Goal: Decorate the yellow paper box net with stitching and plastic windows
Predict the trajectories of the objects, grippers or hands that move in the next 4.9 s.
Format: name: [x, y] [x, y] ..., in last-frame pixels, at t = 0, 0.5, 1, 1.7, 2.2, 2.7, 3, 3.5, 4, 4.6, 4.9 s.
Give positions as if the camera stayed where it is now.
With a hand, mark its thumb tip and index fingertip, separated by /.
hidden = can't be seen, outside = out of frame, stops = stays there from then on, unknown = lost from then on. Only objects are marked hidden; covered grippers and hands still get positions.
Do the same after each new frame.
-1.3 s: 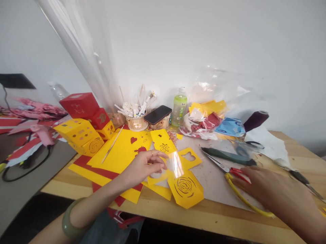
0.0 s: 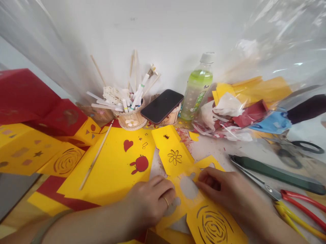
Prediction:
left hand: [172, 195]/[177, 193] [173, 201]/[179, 192] [173, 203]/[180, 192] [176, 202]/[179, 193] [176, 202]/[180, 194] [172, 206]/[179, 194] [172, 205]/[178, 194] [174, 209]/[181, 198] [178, 201]/[181, 192] [173, 190]/[179, 186] [175, 190]/[171, 184]
right hand: [198, 180]/[203, 190] [198, 179]/[204, 188] [199, 180]/[203, 181] [204, 184]/[205, 189] [205, 183]/[204, 189] [206, 184]/[203, 188] [211, 185]/[203, 187] [208, 189]/[197, 182] [208, 190]/[193, 176] [206, 190]/[187, 173] [209, 188]/[194, 179]

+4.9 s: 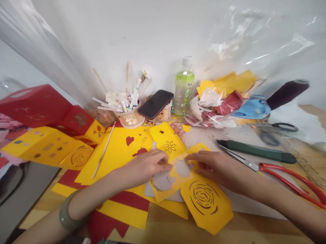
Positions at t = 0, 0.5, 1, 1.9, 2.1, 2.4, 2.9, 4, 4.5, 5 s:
yellow paper box net with cutouts: [183, 171] [183, 171] [184, 170] [188, 157] [188, 155] [188, 156] [190, 162] stops
small clear plastic window sheet: [180, 167] [179, 168] [180, 167] [182, 145] [181, 143] [181, 144] [182, 143] [188, 140] [192, 141] [198, 156]
left hand: [170, 169]/[168, 167] [165, 168]/[173, 169] [163, 167]/[172, 168] [181, 150]/[179, 139] [179, 148]/[176, 138] [179, 148]/[177, 141] [176, 146]/[177, 140] [189, 142]/[194, 134] [191, 136]/[195, 137] [202, 148]/[209, 152]
right hand: [199, 166]/[187, 161] [216, 173]/[208, 169] [201, 176]/[205, 169] [200, 144]/[201, 145] [197, 144]/[195, 144] [196, 141]/[195, 144] [199, 139]/[196, 135] [195, 136]/[191, 138] [198, 134]/[193, 136] [193, 140]/[192, 147]

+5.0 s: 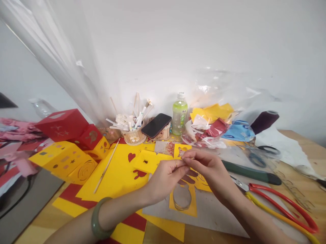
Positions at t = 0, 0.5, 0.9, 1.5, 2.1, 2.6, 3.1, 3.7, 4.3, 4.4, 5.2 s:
small clear plastic window sheet: [187, 171] [187, 175] [188, 181] [190, 183] [190, 182] [190, 182] [183, 163] [191, 186] [192, 192] stops
left hand: [191, 164]/[198, 169] [195, 168]/[199, 175] [196, 170]/[202, 173] [197, 170]/[202, 173] [197, 171]/[202, 178] [197, 171]/[202, 180] [184, 161]/[186, 159] [197, 170]/[203, 175] [197, 169]/[202, 176] stops
right hand: [183, 157]/[183, 163] [183, 161]/[183, 166] [184, 164]/[182, 167] [184, 164]/[182, 168] [183, 164]/[182, 170] [184, 165]/[182, 169] [193, 157]/[189, 155] [186, 166]/[183, 170] [182, 167]/[182, 171] stops

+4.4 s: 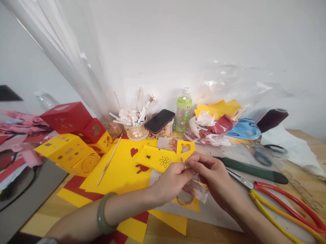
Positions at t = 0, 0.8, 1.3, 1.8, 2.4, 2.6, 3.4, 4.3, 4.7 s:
small clear plastic window sheet: [197, 188] [196, 189] [196, 189] [196, 189] [196, 188] [195, 189] [188, 178] [189, 173] [188, 163]
left hand: [203, 165]/[207, 173] [201, 164]/[205, 173] [202, 165]/[205, 172] [200, 166]/[204, 172] [198, 166]/[202, 174] [197, 168]/[203, 173] [192, 165]/[199, 166] [205, 188]/[204, 164] [198, 172]/[194, 151]
right hand: [187, 162]/[187, 166] [186, 161]/[186, 167] [186, 161]/[186, 168] [187, 162]/[186, 167] [187, 163]/[185, 166] [188, 164]/[185, 163] [194, 160]/[190, 157] [194, 167]/[190, 165] [204, 163]/[205, 169]

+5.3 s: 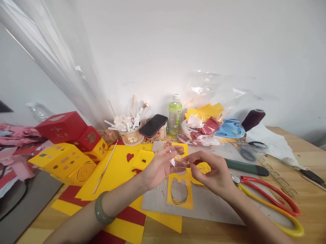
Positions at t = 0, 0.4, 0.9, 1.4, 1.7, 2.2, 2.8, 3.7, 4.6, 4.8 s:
small clear plastic window sheet: [178, 162] [177, 163] [176, 158] [173, 155] [173, 154] [174, 152] [171, 160] [184, 176] [181, 171] [181, 171]
thin clear protective film: [182, 162] [183, 165] [190, 153] [203, 142] [255, 121] hidden hidden hidden hidden hidden
left hand: [176, 150]/[182, 148] [172, 149]/[175, 146] [175, 150]/[175, 152] [174, 149]/[170, 156] [172, 146]/[170, 150] [172, 146]/[169, 144] [175, 149]/[173, 141] [185, 158]/[186, 167] stops
right hand: [192, 164]/[190, 167] [193, 160]/[191, 162] [198, 154]/[195, 158] [213, 145]/[216, 145] [265, 120]/[270, 119] [211, 90]/[210, 90] [175, 153]/[177, 158] [175, 151]/[176, 157] [177, 153]/[176, 158] [177, 154]/[176, 158]

